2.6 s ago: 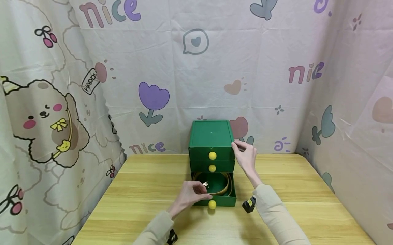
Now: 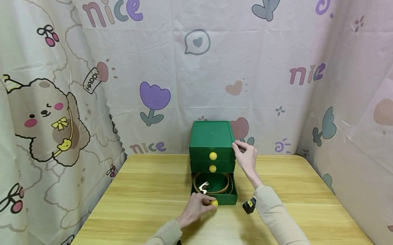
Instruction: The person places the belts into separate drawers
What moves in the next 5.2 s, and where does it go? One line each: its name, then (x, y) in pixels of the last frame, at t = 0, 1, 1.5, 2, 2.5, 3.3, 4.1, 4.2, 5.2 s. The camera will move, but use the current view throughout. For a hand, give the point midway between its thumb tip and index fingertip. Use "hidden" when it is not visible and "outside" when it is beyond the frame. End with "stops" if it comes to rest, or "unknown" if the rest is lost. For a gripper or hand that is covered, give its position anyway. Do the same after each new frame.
green drawer with yellow knob: (215, 195) (215, 191) (214, 189) (214, 188) (214, 187) (214, 184) (214, 182) stops
left hand: (213, 207) (212, 201) (212, 199) (212, 196) (212, 194) (212, 191) (211, 187) stops

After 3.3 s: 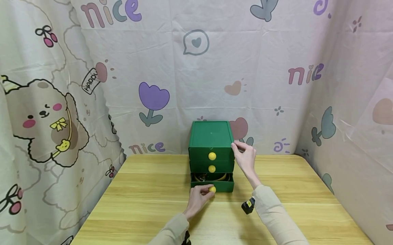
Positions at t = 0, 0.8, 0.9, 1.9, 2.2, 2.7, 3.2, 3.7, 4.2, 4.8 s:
left hand: (211, 191) (210, 188) (210, 187) (210, 185) (210, 184) stops

